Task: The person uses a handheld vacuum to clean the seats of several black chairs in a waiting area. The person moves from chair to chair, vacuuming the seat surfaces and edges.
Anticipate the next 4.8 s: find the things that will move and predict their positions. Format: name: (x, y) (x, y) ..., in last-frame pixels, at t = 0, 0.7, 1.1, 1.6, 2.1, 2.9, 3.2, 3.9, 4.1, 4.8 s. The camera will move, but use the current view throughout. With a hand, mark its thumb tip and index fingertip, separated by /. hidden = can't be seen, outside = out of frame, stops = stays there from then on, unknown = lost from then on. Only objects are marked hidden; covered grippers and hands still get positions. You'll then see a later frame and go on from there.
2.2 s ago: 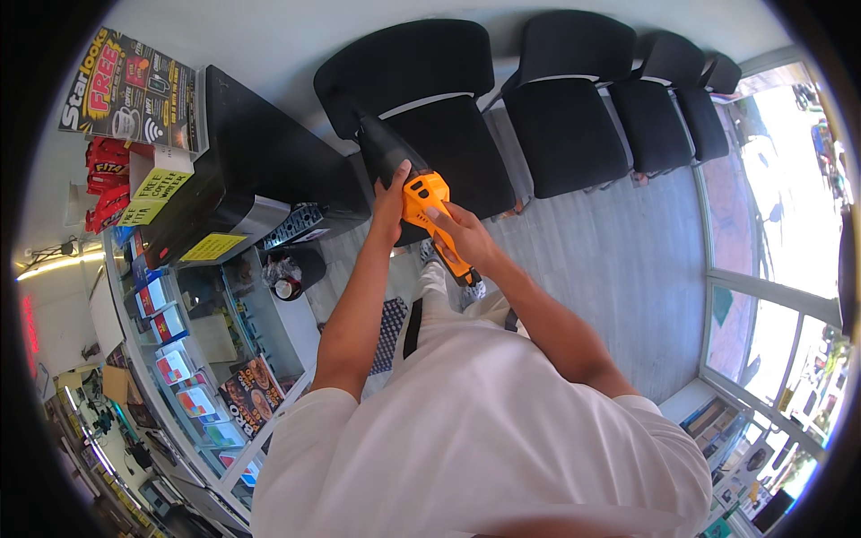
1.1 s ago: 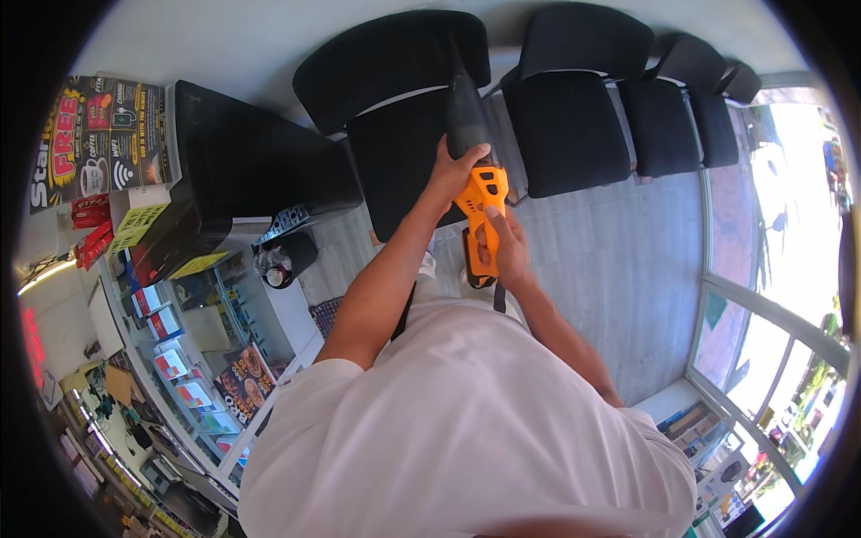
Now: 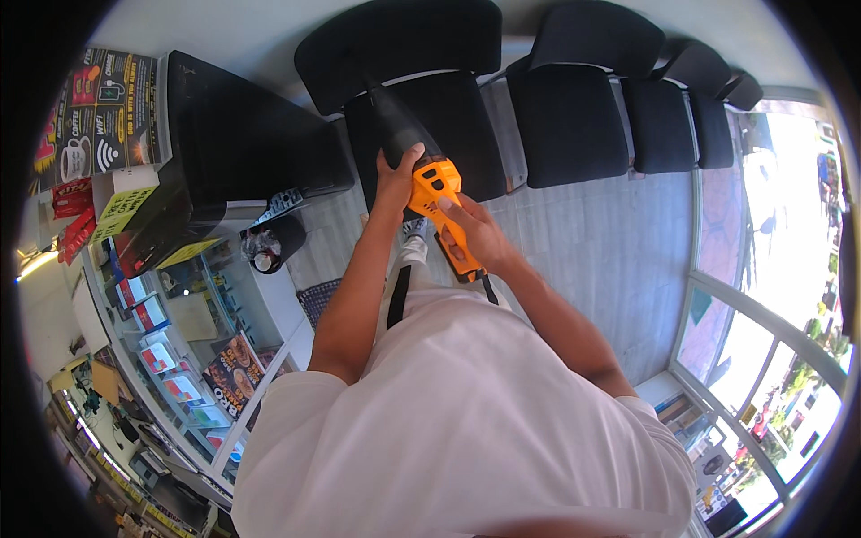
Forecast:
orange and black handheld vacuum: (430, 176) (420, 206) (430, 195) (469, 188) (474, 175) (423, 166) (509, 144) (478, 137) (476, 129) (463, 149)
left hand: (425, 147)/(388, 151) (414, 178)/(378, 177) (430, 164)/(393, 159) (471, 155)/(434, 157) (471, 142)/(473, 161) (407, 134)/(421, 146) (494, 109)/(503, 126) (466, 108)/(478, 125) (467, 103)/(478, 117) (449, 125)/(445, 139)
right hand: (446, 200)/(439, 215) (434, 228)/(425, 240) (441, 212)/(432, 230) (481, 205)/(470, 219) (472, 187)/(493, 169) (425, 169)/(438, 148) (516, 145)/(528, 129) (476, 138)/(491, 120) (471, 128)/(488, 114) (457, 150)/(475, 133)

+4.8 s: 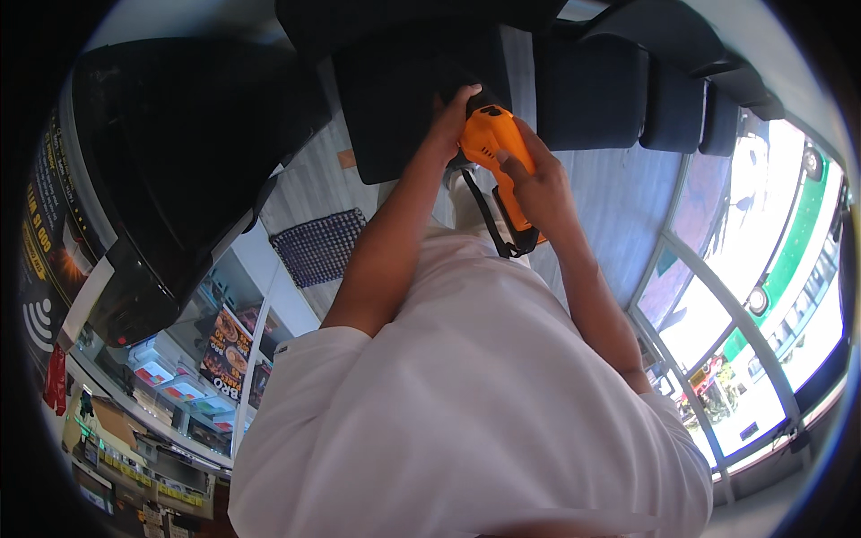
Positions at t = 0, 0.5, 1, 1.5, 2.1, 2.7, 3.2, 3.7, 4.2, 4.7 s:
orange and black handheld vacuum: (488, 128) (512, 140) (452, 173) (452, 195) (438, 212) (430, 216) (434, 239) (488, 264) (488, 271) (470, 264)
left hand: (470, 87)/(457, 96) (509, 97)/(491, 103) (432, 127)/(434, 134) (428, 145)/(448, 167) (438, 171)/(417, 160) (428, 175)/(402, 161) (423, 196)/(410, 182) (489, 230)/(475, 205) (491, 238)/(471, 211) (468, 226)/(452, 201)
right hand: (498, 154)/(514, 124) (519, 161)/(538, 136) (462, 212)/(474, 175) (446, 240)/(456, 200) (445, 256)/(465, 224) (426, 264)/(442, 232) (429, 288)/(446, 250) (486, 305)/(506, 280) (489, 311)/(506, 286) (470, 304)/(488, 278)

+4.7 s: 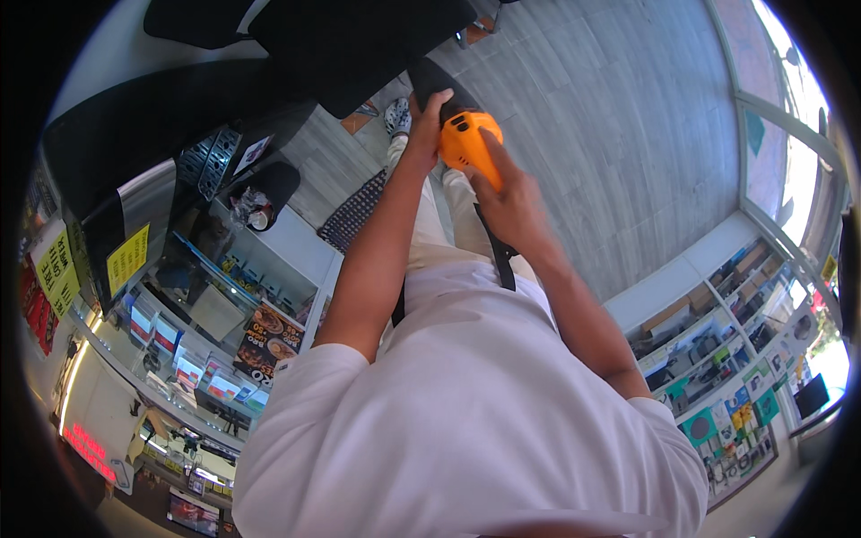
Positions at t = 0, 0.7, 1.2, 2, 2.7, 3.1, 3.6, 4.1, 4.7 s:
orange and black handheld vacuum: (467, 133) (494, 109) (394, 153) (442, 126) (440, 148) (525, 141) (531, 142) (525, 159) (487, 180)
left hand: (447, 93)/(431, 86) (479, 67)/(470, 66) (361, 123)/(379, 121) (416, 89)/(407, 88) (412, 114)/(400, 111) (525, 101)/(485, 82) (528, 104)/(483, 89) (520, 119)/(468, 101) (479, 143)/(429, 129)
right hand: (467, 171)/(483, 129) (494, 147)/(513, 110) (393, 200)/(390, 150) (439, 168)/(452, 120) (445, 193)/(453, 147) (532, 172)/(549, 153) (545, 168)/(555, 154) (540, 185)/(544, 170) (502, 211)/(509, 193)

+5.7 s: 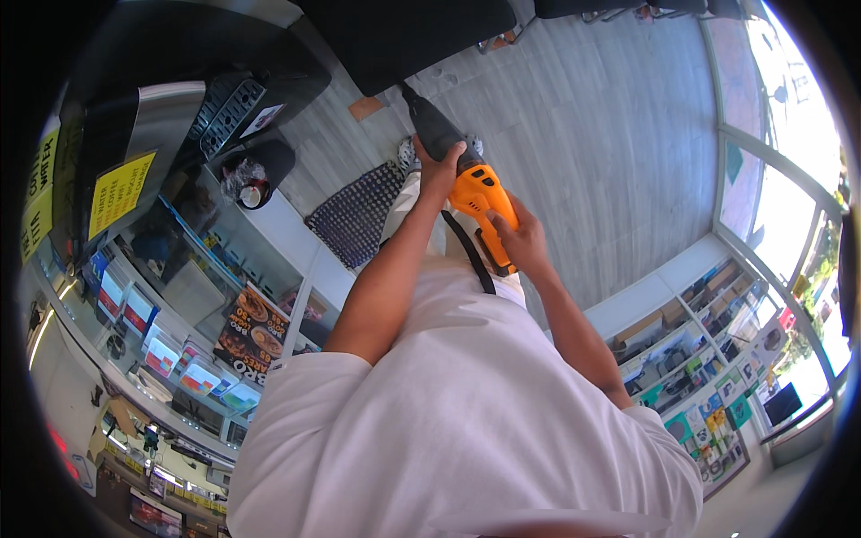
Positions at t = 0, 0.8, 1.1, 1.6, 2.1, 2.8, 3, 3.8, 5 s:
orange and black handheld vacuum: (472, 183) (441, 159) (471, 132) (498, 84) (483, 50) (415, 39) (465, 26) (651, 8) (696, 31)
left hand: (463, 145)/(415, 136) (427, 123)/(387, 124) (463, 92)/(425, 91) (482, 51)/(437, 60) (471, 17)/(428, 31) (382, 12)/(356, 39) outside/(407, 19) outside outside
right hand: (490, 211)/(499, 194) (453, 187)/(463, 168) (484, 161)/(496, 142) (523, 103)/(530, 84) (500, 57)/(513, 46) (418, 42)/(430, 32) (478, 23)/(489, 16) (679, 15)/(672, 11) (723, 55)/(715, 56)

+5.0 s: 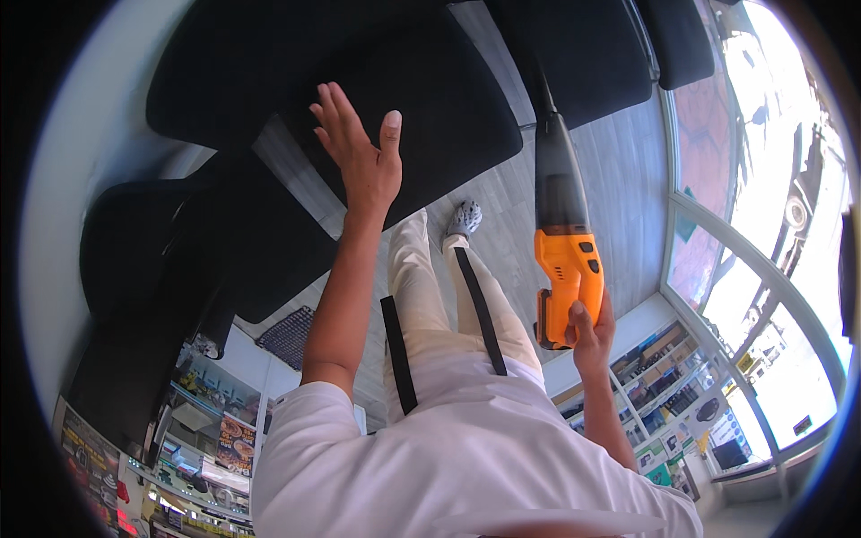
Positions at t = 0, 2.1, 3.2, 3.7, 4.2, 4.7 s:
orange and black handheld vacuum: (565, 242) (514, 270) (490, 241) (426, 250) (400, 251) (409, 197)
left hand: (396, 126)/(337, 94) (500, 213)/(488, 204) (480, 183)/(458, 171) (403, 193)/(391, 184) (363, 200)/(364, 197) (355, 156)/(371, 159)
right hand: (579, 303)/(586, 276) (527, 322)/(540, 283) (499, 289)/(516, 253) (436, 300)/(450, 253) (412, 301)/(420, 254) (434, 223)/(430, 183)

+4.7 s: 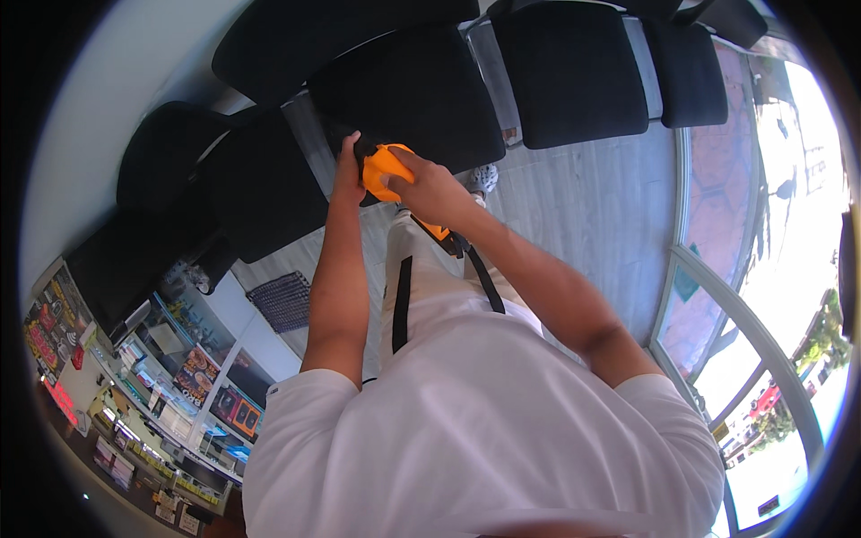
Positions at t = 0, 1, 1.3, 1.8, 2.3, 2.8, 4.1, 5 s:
orange and black handheld vacuum: (386, 169) (392, 128) (395, 126) (410, 120) (422, 115) (434, 113) (484, 109) (511, 109)
left hand: (356, 132)/(371, 139) (357, 95)/(378, 104) (366, 94)/(379, 102) (381, 87)/(377, 100) (392, 82)/(387, 95) (407, 77)/(390, 92) (459, 66)/(434, 81) (490, 63)/(452, 79)
right hand: (386, 180)/(397, 155) (399, 126)/(407, 105) (400, 122)/(410, 102) (416, 115)/(426, 101) (429, 109)/(440, 94) (448, 104)/(456, 89) (507, 106)/(511, 96) (537, 107)/(538, 97)

